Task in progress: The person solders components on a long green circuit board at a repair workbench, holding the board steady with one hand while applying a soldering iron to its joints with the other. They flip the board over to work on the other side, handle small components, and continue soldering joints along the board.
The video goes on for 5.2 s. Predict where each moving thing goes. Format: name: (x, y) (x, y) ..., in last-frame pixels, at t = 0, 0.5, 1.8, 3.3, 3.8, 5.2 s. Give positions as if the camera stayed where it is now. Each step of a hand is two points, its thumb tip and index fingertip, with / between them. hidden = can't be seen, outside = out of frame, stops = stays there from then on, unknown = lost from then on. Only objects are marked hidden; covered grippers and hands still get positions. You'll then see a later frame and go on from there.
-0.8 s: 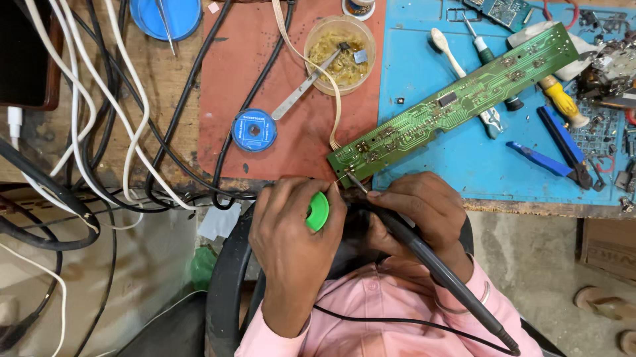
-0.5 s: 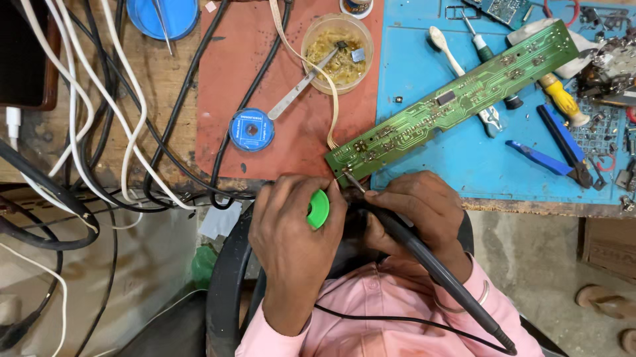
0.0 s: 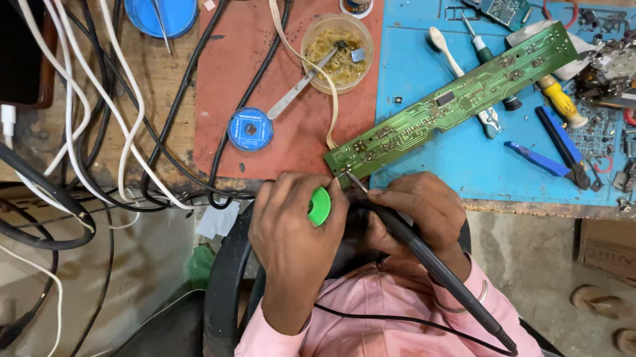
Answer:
black soldering iron: (433, 263) (431, 263) (424, 264) (424, 263) (442, 256) (450, 248)
right hand: (369, 204)/(378, 192) (365, 206)/(375, 193) (363, 210)/(371, 193) (364, 210)/(370, 196) (379, 207)/(392, 190) (391, 204)/(404, 183)

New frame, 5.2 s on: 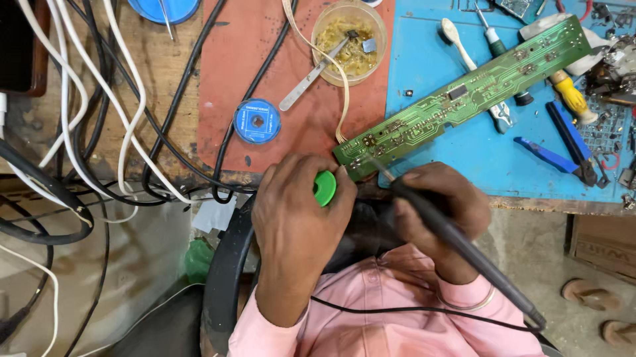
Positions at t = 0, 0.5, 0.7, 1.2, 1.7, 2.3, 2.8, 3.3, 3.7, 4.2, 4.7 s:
black soldering iron: (459, 244) (429, 252) (442, 247) (434, 233) (456, 245) (456, 244) (455, 245) (460, 245) (456, 245) (455, 246) (453, 252)
green solder wire spool: (324, 188) (319, 223) (323, 228) (318, 211) (325, 196) stops
left hand: (342, 171)/(330, 172) (348, 223)/(345, 207) (367, 228)/(357, 207) (347, 192)/(337, 183) (337, 173)/(326, 173) (339, 174)/(330, 172) stops
right hand: (399, 199)/(413, 178) (380, 229)/(391, 220) (388, 214)/(413, 208) (387, 206)/(419, 177) (387, 196)/(401, 179) (385, 197)/(397, 180) (385, 196)/(398, 180) (392, 195)/(406, 178) (384, 197)/(398, 180) (384, 195)/(399, 180) (380, 200)/(394, 187)

